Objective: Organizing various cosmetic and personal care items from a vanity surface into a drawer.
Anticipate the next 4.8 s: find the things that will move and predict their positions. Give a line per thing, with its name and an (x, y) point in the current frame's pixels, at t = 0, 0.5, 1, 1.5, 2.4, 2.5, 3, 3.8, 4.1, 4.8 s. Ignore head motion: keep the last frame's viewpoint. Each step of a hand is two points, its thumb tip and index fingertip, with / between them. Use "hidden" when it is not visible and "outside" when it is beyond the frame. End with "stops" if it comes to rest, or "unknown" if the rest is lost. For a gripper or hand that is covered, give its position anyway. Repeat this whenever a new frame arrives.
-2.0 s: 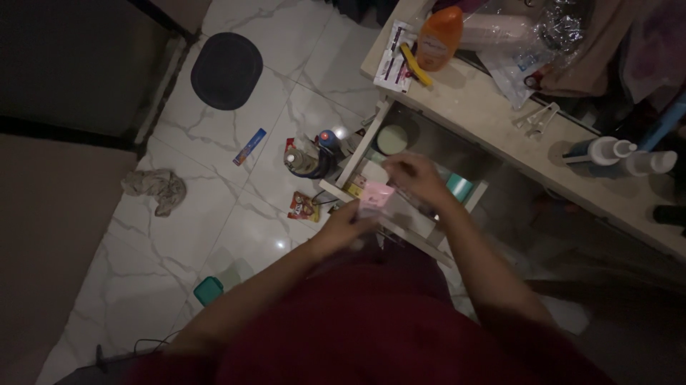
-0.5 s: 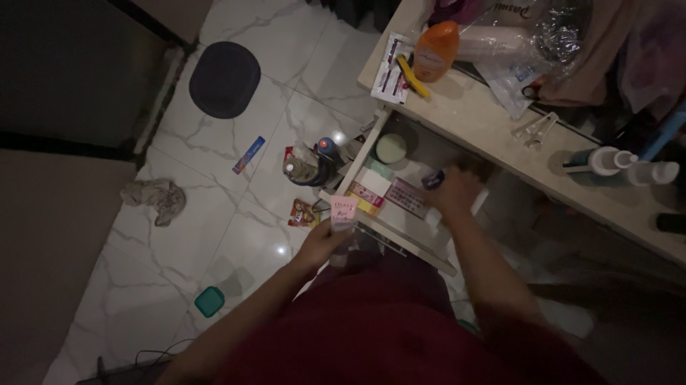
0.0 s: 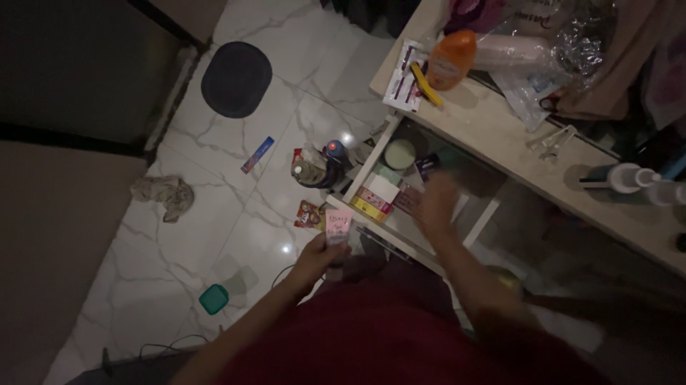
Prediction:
pink cosmetic tube: (338, 228) (345, 218) (343, 218) (341, 219) (342, 221) (347, 218) (347, 220) (358, 222) (400, 191) (481, 118)
teal and navy box: (437, 164) (437, 164) (437, 164) (437, 164) (452, 211) (449, 213) (451, 217) (457, 211) stops
flat pink patterned packet: (409, 200) (440, 209) (446, 202) (446, 213) (439, 223) (439, 223) hidden hidden hidden hidden
left hand: (341, 245)/(344, 239) (351, 234)/(353, 230) (351, 235)/(353, 230) (349, 236)/(349, 232) (350, 240)/(352, 237) (353, 237)/(357, 235) (355, 242)/(356, 239) (372, 245)/(373, 241) (412, 227)/(417, 217) (534, 143)/(517, 125)
right hand: (417, 193)/(423, 183) (428, 215)/(415, 202) (434, 192)/(449, 181) (435, 203)/(463, 192) (442, 238)/(449, 200) (446, 247)/(448, 203) (434, 229)/(445, 188) (426, 215)/(445, 192) (443, 234)/(447, 219) outside

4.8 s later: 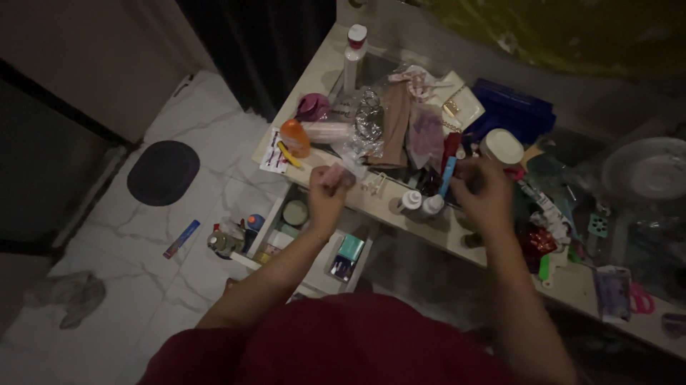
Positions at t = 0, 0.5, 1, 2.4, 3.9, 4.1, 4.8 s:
pink cosmetic tube: (337, 175) (361, 166) (352, 169) stops
translucent pink zip pouch: (426, 136) (438, 123) (486, 129) (257, 218) (244, 221) (227, 232) (239, 217)
left hand: (347, 181)/(334, 170) (374, 174)/(357, 154) (389, 180)/(353, 144) (232, 237)/(232, 223) (224, 234)/(218, 217) (207, 247)/(203, 219) (222, 229)/(215, 208)
right hand: (455, 174)/(465, 162) (438, 157)/(443, 130) (526, 113)/(534, 97) (270, 209)/(279, 206) (235, 232)/(250, 223) (259, 189)/(265, 179) (230, 228)/(228, 219)

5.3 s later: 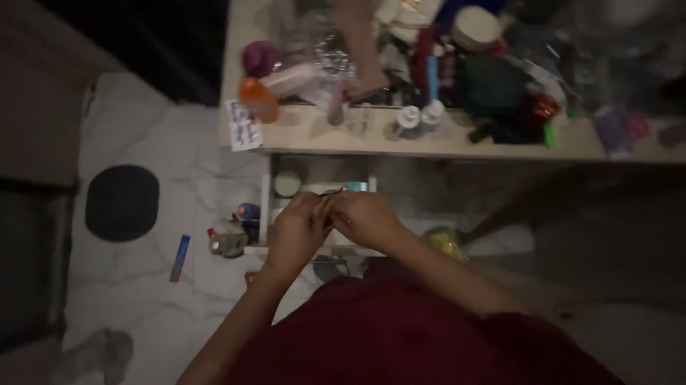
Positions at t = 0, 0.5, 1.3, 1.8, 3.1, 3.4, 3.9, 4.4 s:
translucent pink zip pouch: (330, 205) (406, 193) (487, 197) (438, 189) (426, 166) (432, 160) (438, 156) (454, 153)
yellow stick-shaped tool: hidden hidden hidden (424, 192) (416, 174) (421, 168) (427, 165) (443, 165)
eyeshadow palette: (431, 69) (431, 69) (431, 69) (441, 70) (474, 5) stops
left hand: (326, 205)/(322, 205) (405, 202)/(404, 193) (481, 206)/(504, 192) (429, 201)/(418, 209) (416, 176)/(410, 185) (421, 170)/(413, 179) (428, 169)/(420, 177) (447, 162)/(433, 169)
right hand: (333, 218)/(334, 213) (436, 199)/(438, 199) (498, 193)/(494, 186) (470, 72)/(475, 49) (484, 20)/outside (456, 64)/(458, 55) (449, 76)/(450, 63) (444, 72)/(447, 69)

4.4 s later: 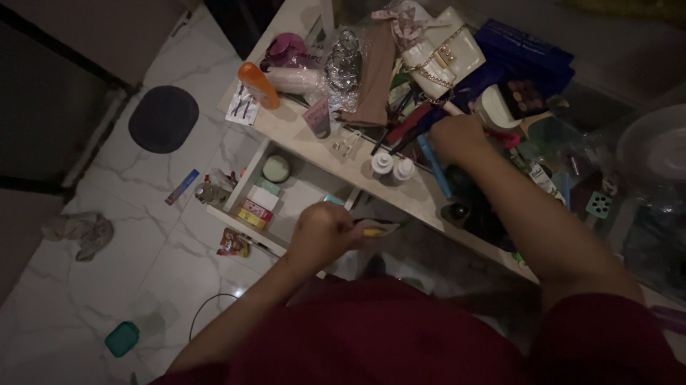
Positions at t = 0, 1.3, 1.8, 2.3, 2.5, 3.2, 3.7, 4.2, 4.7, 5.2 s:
translucent pink zip pouch: (375, 228) (390, 214) (394, 209) (374, 222) (352, 228) (227, 212) (200, 201) (214, 215) (231, 222) (250, 215)
yellow stick-shaped tool: (372, 232) (384, 215) (387, 211) hidden hidden hidden hidden hidden hidden hidden
slim dark red box: (408, 123) (408, 123) (408, 123) (408, 123) (408, 123) (408, 123) (408, 123) (408, 123) (408, 123) (431, 107)
left hand: (363, 233)/(349, 232) (375, 225)/(374, 205) (377, 218)/(376, 201) (371, 233)/(374, 214) (341, 234)/(350, 215) (230, 216)/(227, 198) (186, 200)/(178, 189) (188, 219)/(184, 188) (225, 225)/(235, 220) (240, 215)/(240, 219)
right hand: (439, 146)/(445, 144) (424, 160)/(412, 157) (423, 158)/(427, 153) (387, 232)/(385, 224) (362, 232)/(360, 224) (232, 224)/(227, 206) (217, 212)/(217, 204) (263, 221)/(264, 212) (368, 134)/(367, 112) (422, 123)/(419, 103)

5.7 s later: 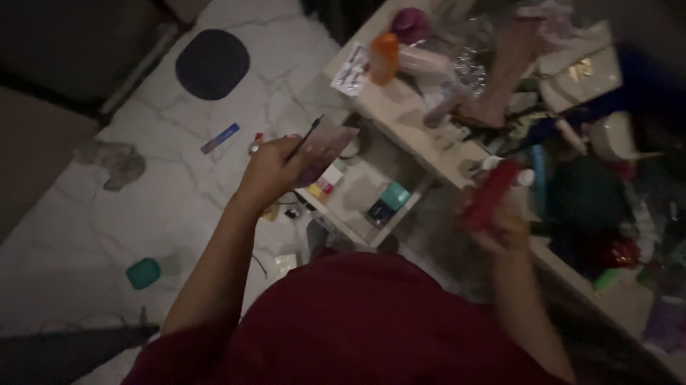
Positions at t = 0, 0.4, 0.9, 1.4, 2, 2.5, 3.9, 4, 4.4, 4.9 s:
translucent pink zip pouch: (324, 148) (269, 154) (203, 166) (215, 163) (227, 169) (322, 166) (364, 182) (365, 182) (376, 175) (382, 168)
slim dark red box: (491, 195) (360, 200) (314, 169) stops
left hand: (309, 148)/(304, 154) (250, 155)/(246, 161) (185, 162)/(191, 174) (196, 160)/(199, 170) (204, 167)/(212, 166) (306, 156)/(316, 164) (364, 166)/(360, 168) (360, 176)/(358, 172) (382, 157)/(388, 153) (386, 136)/(387, 137)
right hand: (499, 217)/(478, 178) (359, 189)/(354, 192) (310, 174)/(314, 165) (330, 173)/(333, 166) (334, 172)/(338, 170) (385, 177)/(384, 177) (456, 241)/(453, 246) (453, 243)/(450, 248) (468, 242)/(462, 247) (475, 255)/(468, 254)

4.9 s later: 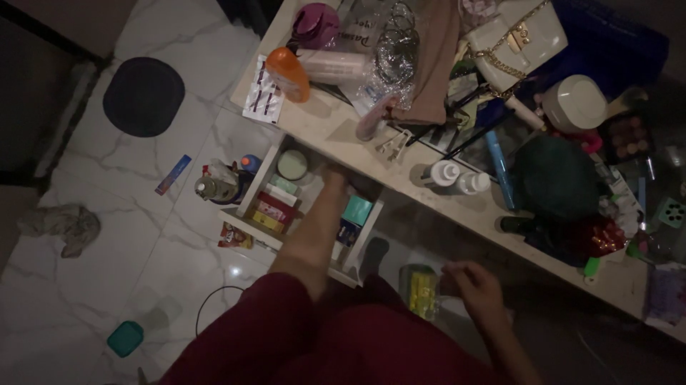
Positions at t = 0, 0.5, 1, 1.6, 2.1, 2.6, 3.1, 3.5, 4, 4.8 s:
eyeshadow palette: (628, 137) (628, 137) (637, 130) (637, 170) (292, 240) (293, 207) (276, 202) (285, 180) (290, 173) (280, 164)
left hand: (338, 152)/(341, 150) (350, 169)/(351, 158) (360, 194)/(346, 166) (284, 228)/(274, 217) (286, 241)/(294, 234) (237, 235)/(240, 227) (221, 242)/(227, 232) (221, 239)/(228, 234) (221, 242)/(227, 236) (290, 187)/(297, 172)
right hand: (455, 268)/(448, 267) (453, 264)/(447, 265) (637, 147)/(668, 126) (525, 221)/(559, 180) (283, 259)/(297, 228) (300, 214)/(303, 205) (281, 202)/(284, 199) (295, 184)/(305, 178) (296, 173)/(305, 169) (394, 156)/(403, 143)

